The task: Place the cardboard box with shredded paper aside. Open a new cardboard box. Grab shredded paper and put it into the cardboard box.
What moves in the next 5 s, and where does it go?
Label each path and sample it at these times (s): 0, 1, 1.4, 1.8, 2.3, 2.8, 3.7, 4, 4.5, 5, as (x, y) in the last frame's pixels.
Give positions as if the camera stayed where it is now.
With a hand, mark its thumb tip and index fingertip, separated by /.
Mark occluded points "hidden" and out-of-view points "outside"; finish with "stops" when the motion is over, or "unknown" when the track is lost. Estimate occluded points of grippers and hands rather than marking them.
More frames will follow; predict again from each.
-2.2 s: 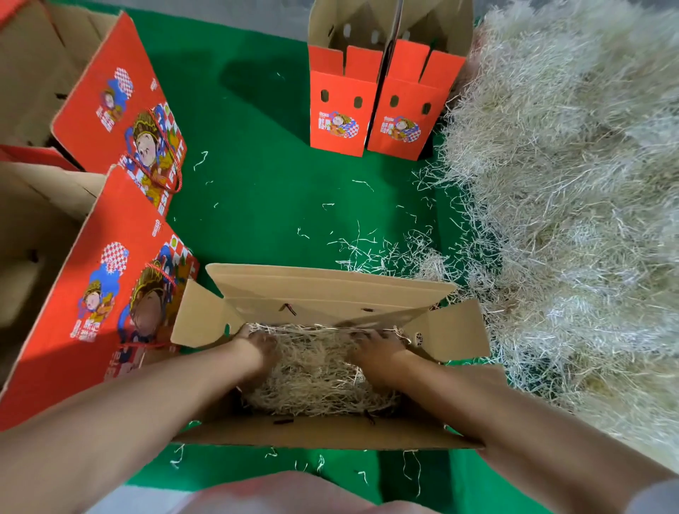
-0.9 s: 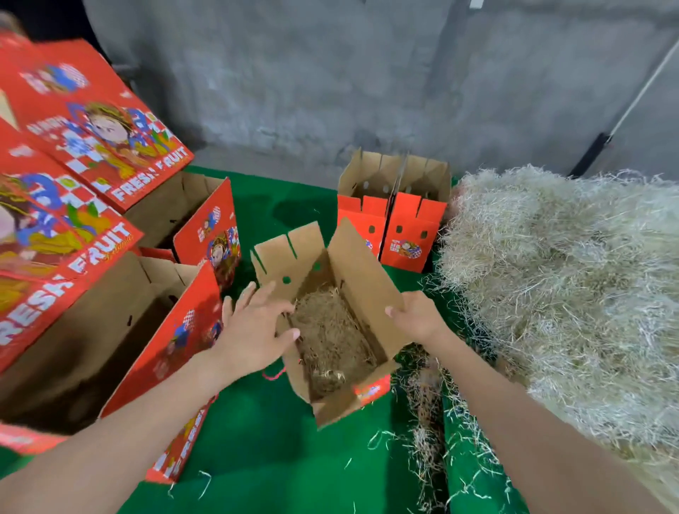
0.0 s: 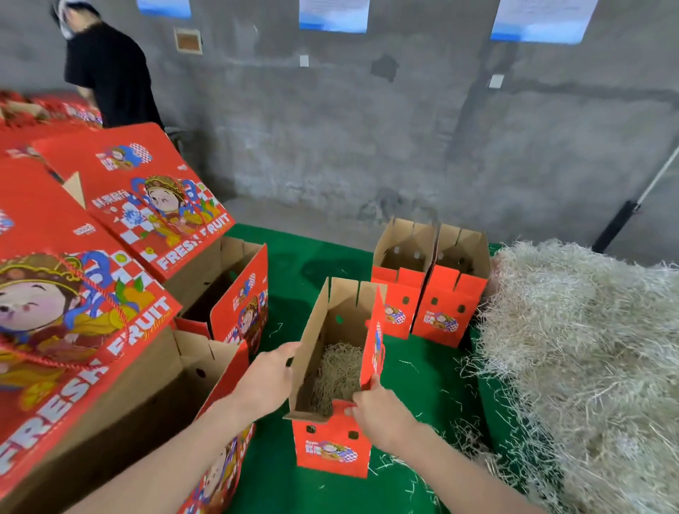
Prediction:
red cardboard fruit box: (339, 382) (348, 265) (354, 263) stops
red cardboard fruit box: (223, 297) (219, 298) (224, 295) (300, 292) (391, 391) outside outside stops
bunch of shredded paper: (339, 376) (344, 255) (340, 249) hidden hidden hidden hidden hidden hidden hidden
left hand: (287, 362)/(307, 340) (228, 291)/(230, 294) (232, 294)/(233, 301) (309, 280)/(313, 289) (379, 300)/(378, 249) (403, 474)/(393, 458) outside outside outside outside
right hand: (351, 405)/(354, 406) (363, 273)/(364, 269) (334, 284)/(327, 264) (298, 250)/(310, 273) (439, 357)/(435, 347) (473, 501)/(477, 488) outside outside outside outside

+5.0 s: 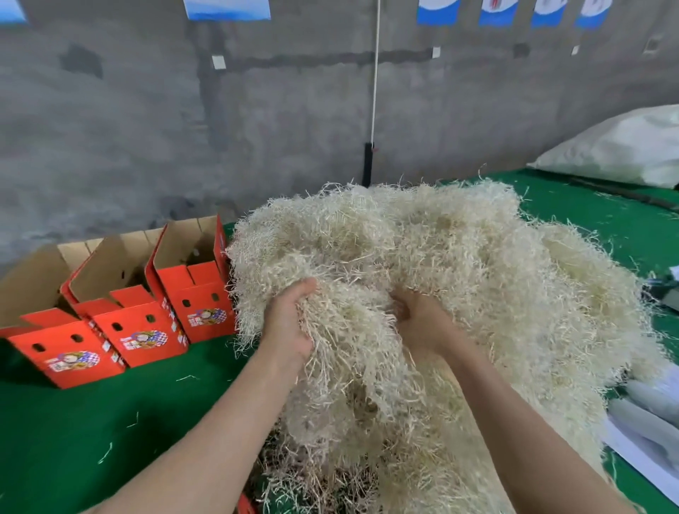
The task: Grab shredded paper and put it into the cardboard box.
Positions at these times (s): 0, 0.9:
bunch of shredded paper: (342, 334) (300, 305)
left hand: (323, 274)/(315, 270) (285, 250)/(290, 249)
right hand: (400, 323)/(387, 291) (366, 339)/(372, 343)

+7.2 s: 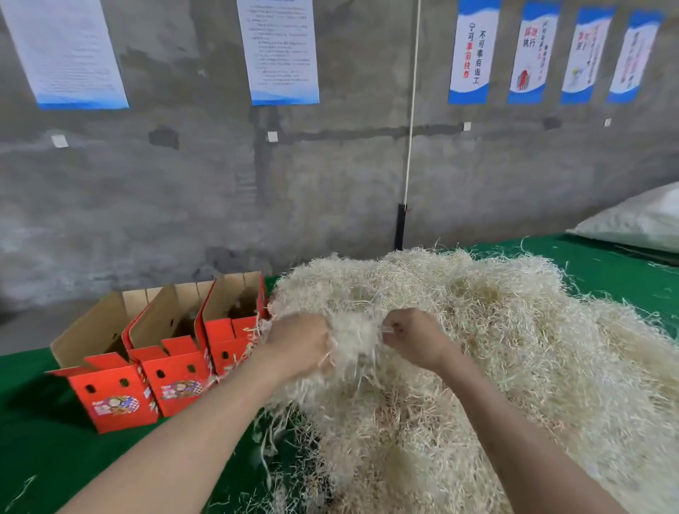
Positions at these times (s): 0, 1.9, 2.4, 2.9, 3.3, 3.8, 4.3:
bunch of shredded paper: (345, 344) outside outside outside outside outside outside
left hand: (322, 355)/(317, 347) (93, 509)/(103, 504) outside outside outside outside outside
right hand: (384, 329)/(392, 338) (286, 434)/(277, 386) outside outside outside outside outside

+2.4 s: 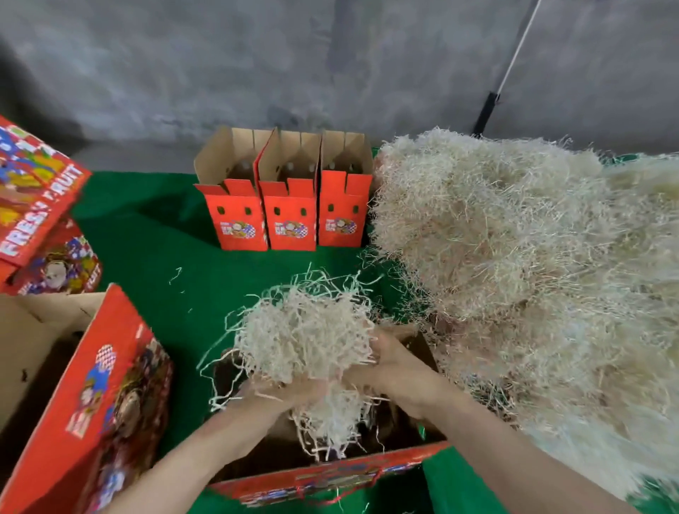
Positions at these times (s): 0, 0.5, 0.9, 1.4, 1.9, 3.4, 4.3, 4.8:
bunch of shredded paper: (310, 350) (321, 398) (281, 413) (333, 397) (313, 395) (305, 384) (315, 396) (318, 403)
left hand: (331, 380)/(336, 374) (288, 439)/(294, 406) (232, 423)/(244, 419) (273, 382)/(284, 372) (318, 386)/(306, 359) (320, 361)/(299, 337) (296, 394)/(281, 364) (327, 428)/(337, 374)
right hand: (337, 384)/(328, 345) (341, 423)/(333, 364) (279, 435)/(300, 382) (363, 391)/(349, 379) (330, 381)/(320, 370) (303, 416)/(301, 359) (338, 392)/(341, 356) (328, 399)/(341, 368)

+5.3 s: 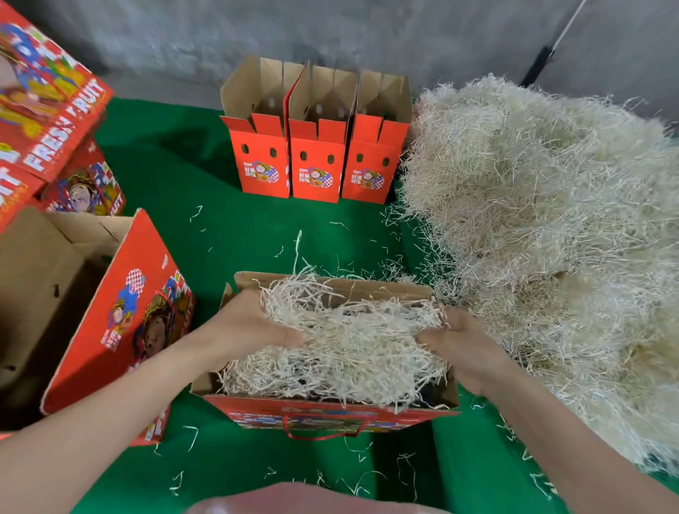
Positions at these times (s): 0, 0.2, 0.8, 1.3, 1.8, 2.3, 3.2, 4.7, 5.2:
bunch of shredded paper: (339, 348) (340, 336) (360, 332) (349, 341) (345, 340) (342, 335) (336, 328) (329, 343) (323, 364)
left hand: (313, 335)/(269, 293) (325, 324)/(307, 297) (263, 312)/(273, 298) (322, 339)/(310, 318) (321, 347)/(301, 313) (274, 312)/(275, 306) (328, 363)/(337, 314) (339, 364)/(340, 330) (332, 367)/(343, 358)
right hand: (403, 332)/(421, 302) (386, 325)/(391, 308) (390, 311)/(427, 295) (364, 341)/(391, 322) (368, 353)/(379, 338) (412, 344)/(416, 296) (333, 352)/(339, 312) (351, 361)/(345, 333) (352, 361)/(340, 329)

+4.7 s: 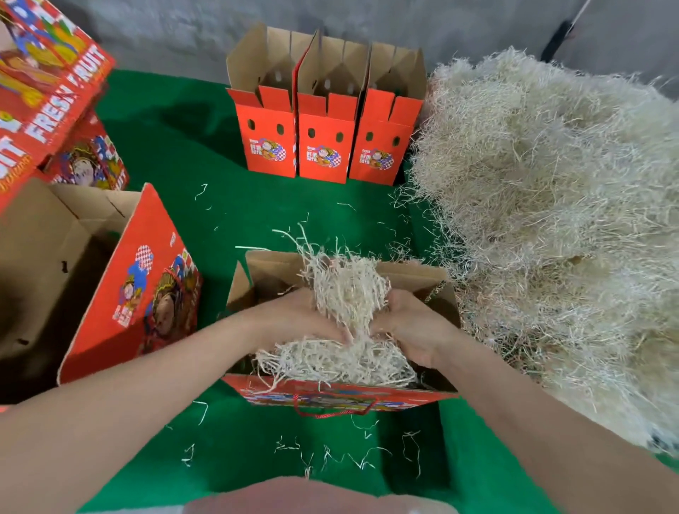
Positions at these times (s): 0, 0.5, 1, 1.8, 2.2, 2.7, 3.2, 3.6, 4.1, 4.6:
bunch of shredded paper: (342, 323) (334, 344) (333, 365) (319, 350) (323, 356) (320, 360) (321, 359) (318, 361) (320, 356) (329, 355)
left hand: (352, 344)/(353, 311) (343, 347)/(353, 338) (306, 332)/(298, 331) (286, 333)/(296, 332) (271, 349)/(272, 346) (249, 366)/(263, 346) (280, 362)/(284, 352) (301, 351)/(309, 346) (320, 360)/(352, 349) (302, 371)/(345, 349)
right hand: (363, 342)/(357, 314) (363, 341)/(350, 310) (364, 342)/(365, 341) (319, 374)/(303, 358) (356, 371)/(321, 376) (348, 384)/(337, 376) (354, 386)/(343, 381) (346, 362)/(332, 349) (362, 340)/(351, 338) (383, 372)/(379, 367)

